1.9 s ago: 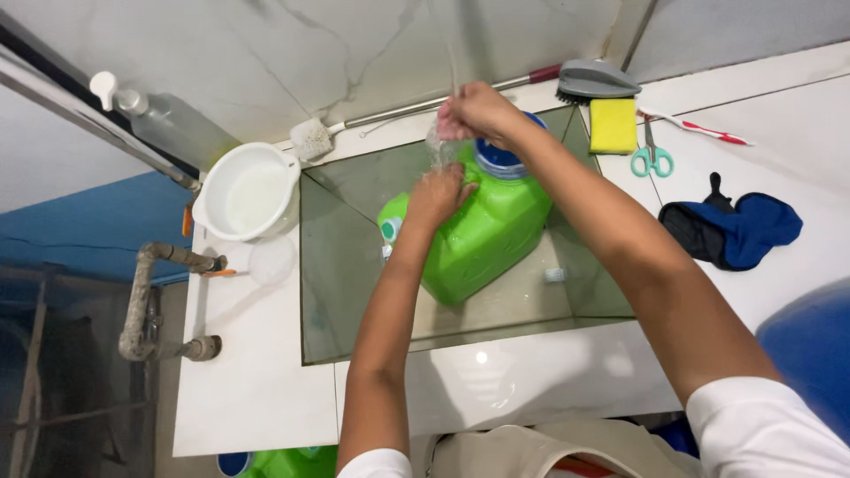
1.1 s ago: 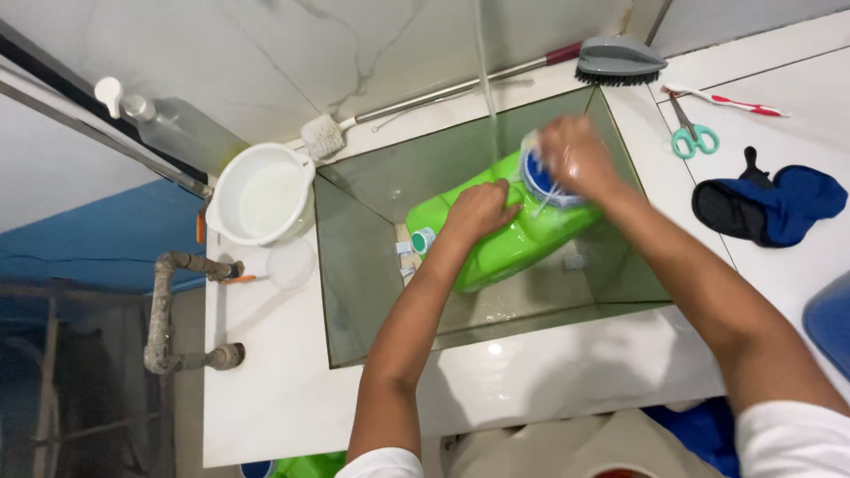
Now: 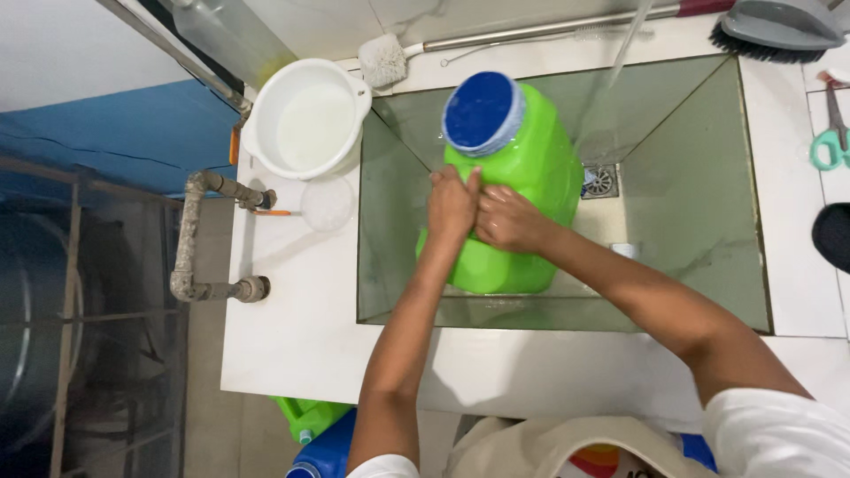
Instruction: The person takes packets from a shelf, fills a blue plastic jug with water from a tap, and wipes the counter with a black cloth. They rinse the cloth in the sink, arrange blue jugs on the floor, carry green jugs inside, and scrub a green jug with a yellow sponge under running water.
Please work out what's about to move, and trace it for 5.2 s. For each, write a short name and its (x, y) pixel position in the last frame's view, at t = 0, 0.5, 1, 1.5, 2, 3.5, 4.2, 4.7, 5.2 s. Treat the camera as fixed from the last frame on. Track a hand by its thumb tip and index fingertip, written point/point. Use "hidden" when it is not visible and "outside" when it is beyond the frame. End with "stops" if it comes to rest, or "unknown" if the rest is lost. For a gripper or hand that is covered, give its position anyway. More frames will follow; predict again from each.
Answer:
green plastic jug with blue cap: (507, 193) (478, 215) (472, 220) (501, 206) (497, 219) (491, 213) (520, 201) (539, 194) (525, 193)
yellow sponge: (545, 161) (534, 219) (544, 229) (514, 185) (472, 123) (555, 206) (576, 186) (827, 104) (827, 104)
left hand: (473, 172)/(453, 181) (420, 191)/(408, 207) (411, 196)/(404, 218) (443, 187)/(439, 189) (465, 200)/(442, 155) (442, 168)/(423, 153) (479, 134)/(436, 114) (528, 114)/(509, 124) (508, 158)/(489, 137)
right hand: (479, 238)/(473, 219) (521, 206)/(518, 207) (523, 223)/(529, 219) (548, 151)/(542, 165) (476, 125)/(478, 116) (535, 205)/(548, 197) (591, 184)/(578, 175) (585, 65)/(578, 71) (568, 50)/(560, 71)

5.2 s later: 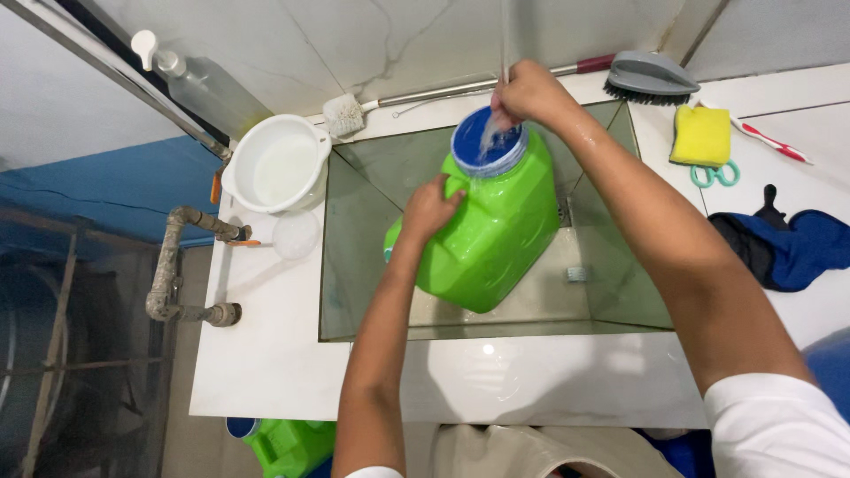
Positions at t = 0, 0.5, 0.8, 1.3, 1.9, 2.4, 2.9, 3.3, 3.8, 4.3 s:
green plastic jug with blue cap: (481, 223) (488, 221) (517, 211) (518, 211) (518, 230) (553, 271) (549, 269) (549, 269) (545, 268) (538, 258)
teal-handled scissors: (713, 170) (713, 170) (713, 170) (713, 170) (705, 173) (741, 232) (658, 301) (685, 247) (626, 246) (723, 292)
left hand: (462, 192)/(446, 176) (463, 175)/(463, 168) (526, 161)/(521, 155) (541, 166)/(522, 147) (526, 227)/(506, 208) (575, 297)/(563, 282) (580, 292)/(568, 279) (574, 291)/(559, 276) (571, 294)/(556, 279) (583, 271)/(553, 262)
right hand: (499, 103)/(496, 119) (496, 89)/(488, 105) (504, 89)/(491, 99) (500, 76)/(494, 86) (712, 169)/(727, 171) (735, 255)/(747, 256) (681, 286)/(646, 324) (672, 234)/(662, 261) (635, 253)/(645, 230) (708, 309)/(716, 310)

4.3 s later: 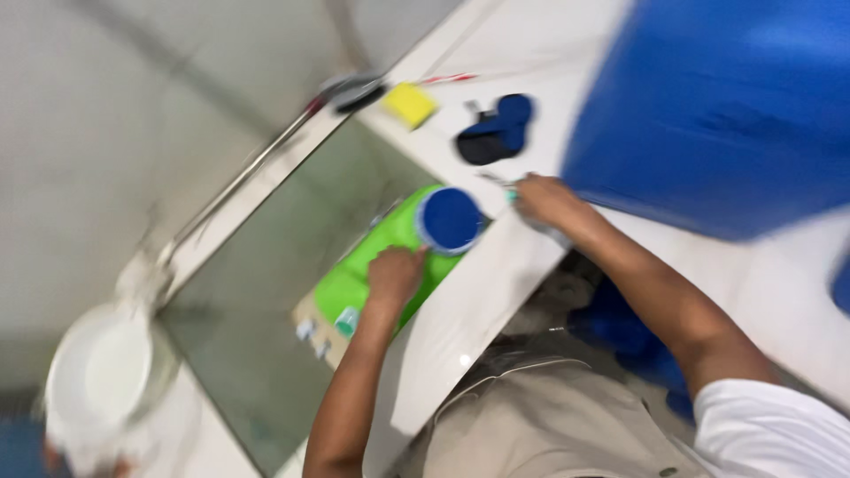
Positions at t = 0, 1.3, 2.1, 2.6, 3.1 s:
left hand: (426, 247)/(406, 257) outside outside outside outside
right hand: (519, 207)/(525, 204) outside outside outside outside

